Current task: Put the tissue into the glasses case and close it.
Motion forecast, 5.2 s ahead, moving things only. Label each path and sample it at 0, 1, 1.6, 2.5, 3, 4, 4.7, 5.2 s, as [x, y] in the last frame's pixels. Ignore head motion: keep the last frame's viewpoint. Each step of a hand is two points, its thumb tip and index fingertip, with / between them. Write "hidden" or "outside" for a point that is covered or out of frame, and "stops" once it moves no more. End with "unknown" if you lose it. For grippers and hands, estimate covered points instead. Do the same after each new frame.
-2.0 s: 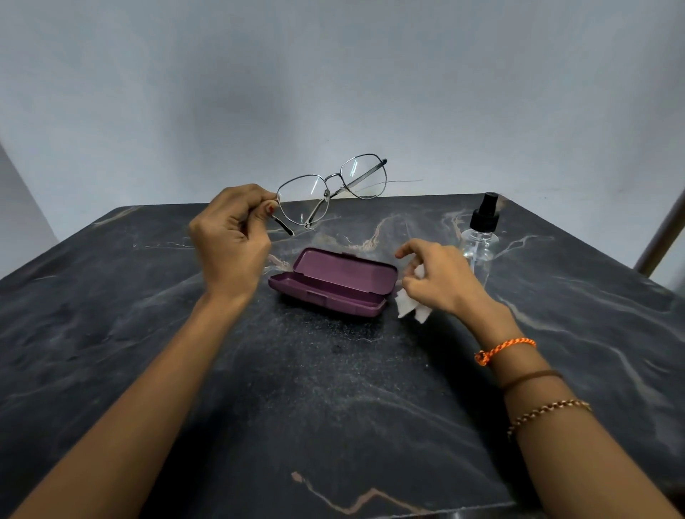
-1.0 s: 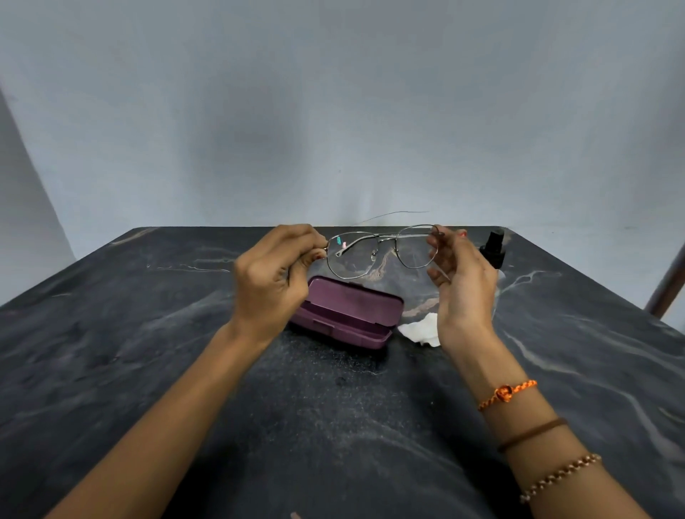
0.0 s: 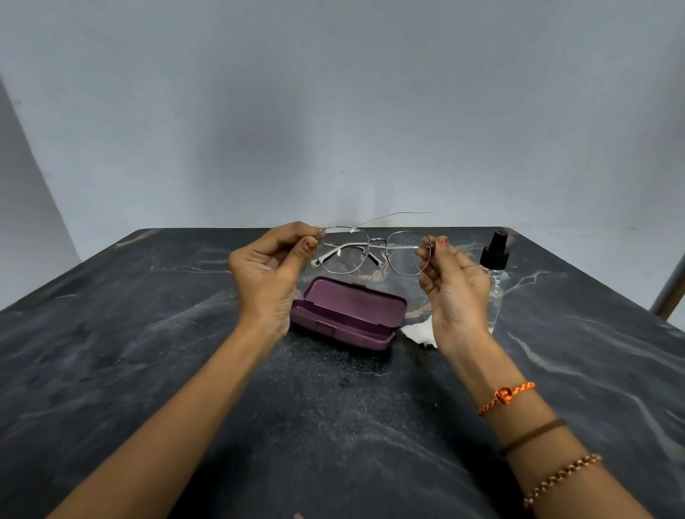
metal-framed glasses: [376, 250] [312, 267] [193, 328] [193, 340] [191, 343] [181, 347] stops
left hand: [318, 240]/[318, 227] [250, 263]/[250, 252] [139, 321]/[145, 304] [135, 324]/[162, 316] [129, 329]/[157, 321] [271, 285]/[275, 278] [284, 295]/[279, 296] [283, 301]/[276, 309]
right hand: [433, 236]/[423, 240] [377, 245]/[372, 245] [254, 307]/[244, 316] [247, 321]/[242, 325] [246, 311]/[241, 321] [387, 314]/[390, 305] [386, 312]/[386, 304] [400, 299]/[396, 298]

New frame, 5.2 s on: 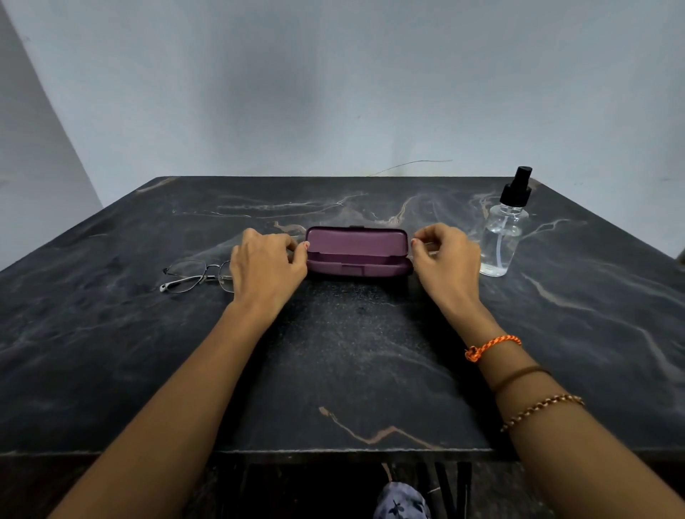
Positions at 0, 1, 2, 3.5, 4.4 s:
white tissue: [458, 269] [433, 263] [348, 218] [353, 245] [354, 261]
left hand: [303, 238]/[295, 246] [322, 235]/[318, 231] [322, 210]/[340, 207] [308, 234]/[309, 226] [311, 258]/[317, 250]
right hand: [416, 238]/[412, 238] [458, 249]/[451, 228] [362, 214]/[367, 189] [384, 231]/[390, 238] [388, 245]/[392, 248]

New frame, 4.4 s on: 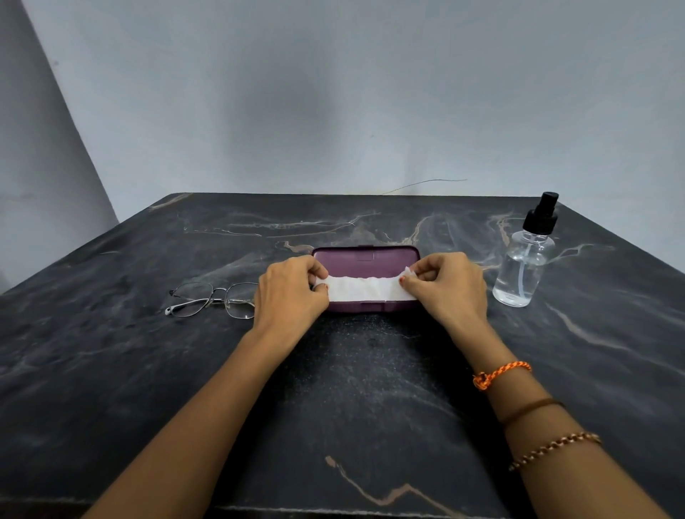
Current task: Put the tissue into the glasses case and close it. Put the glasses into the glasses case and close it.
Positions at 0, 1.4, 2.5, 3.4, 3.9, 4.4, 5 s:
left hand: [321, 282]/[327, 275] [342, 286]/[349, 282] [347, 282]/[333, 289] [331, 260]/[335, 259] [168, 257]/[178, 245] [158, 286]/[171, 274] [166, 294]/[181, 292]
right hand: [402, 270]/[406, 273] [405, 284]/[410, 265] [394, 282]/[390, 282] [394, 254]/[388, 255] [315, 303]/[313, 282] [295, 305]/[296, 294] [295, 304]/[293, 300]

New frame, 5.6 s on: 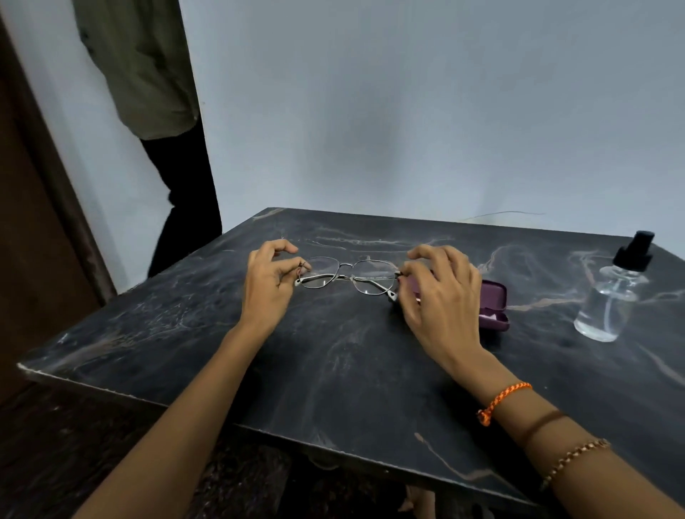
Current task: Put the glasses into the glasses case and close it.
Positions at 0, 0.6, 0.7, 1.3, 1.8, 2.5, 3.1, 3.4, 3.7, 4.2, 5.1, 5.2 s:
metal-framed glasses: [346, 276] [440, 275] [447, 271] [448, 289] [449, 300] [447, 305] stops
purple glasses case: [479, 303] [479, 303] [479, 303] [479, 303] [479, 303] [479, 303] [479, 303] [459, 291] [459, 290] [461, 292] stops
left hand: [297, 267]/[309, 266] [386, 263]/[395, 258] [391, 264]/[402, 258] [402, 277]/[405, 270] [400, 286]/[406, 281] [395, 287]/[404, 286] [393, 284]/[398, 266] [393, 284]/[397, 265] [394, 286]/[397, 256] [393, 285]/[405, 254] [416, 281]/[419, 263] [428, 298]/[421, 266]
right hand: [407, 278]/[406, 274] [499, 274]/[494, 272] [503, 268]/[498, 266] [505, 289]/[498, 293] [505, 300]/[500, 303] [502, 304]/[491, 301] [498, 305]/[502, 265] [499, 306]/[500, 263] [497, 307]/[502, 257] [498, 309]/[487, 269] [480, 334]/[480, 282] [481, 333]/[479, 282]

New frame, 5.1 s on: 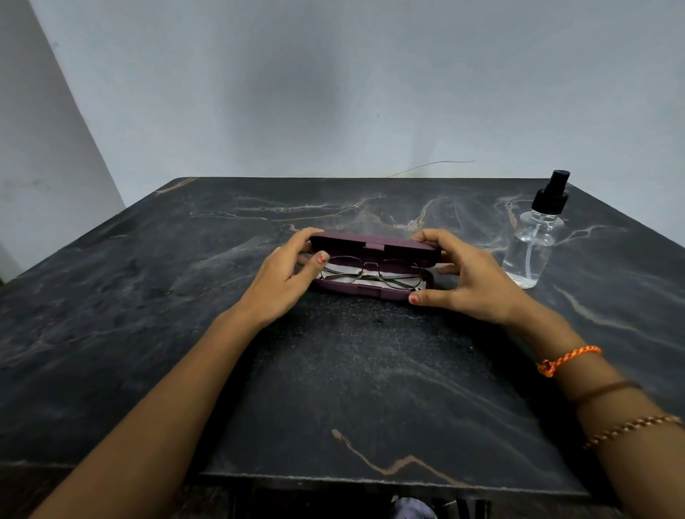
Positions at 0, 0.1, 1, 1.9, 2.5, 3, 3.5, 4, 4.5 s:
left hand: [333, 251]/[337, 229] [345, 270]/[339, 233] [340, 280]/[346, 249] [341, 295]/[340, 261] [346, 284]/[348, 239] [341, 282]/[344, 245] [334, 283]/[341, 251] [345, 288]/[346, 247] [335, 283]/[320, 241]
right hand: [406, 300]/[404, 243] [408, 298]/[403, 244] [408, 289]/[395, 258] [409, 290]/[399, 257] [410, 284]/[399, 254] [411, 277]/[397, 248] [404, 286]/[394, 246] [401, 292]/[393, 246] [414, 304]/[414, 256]

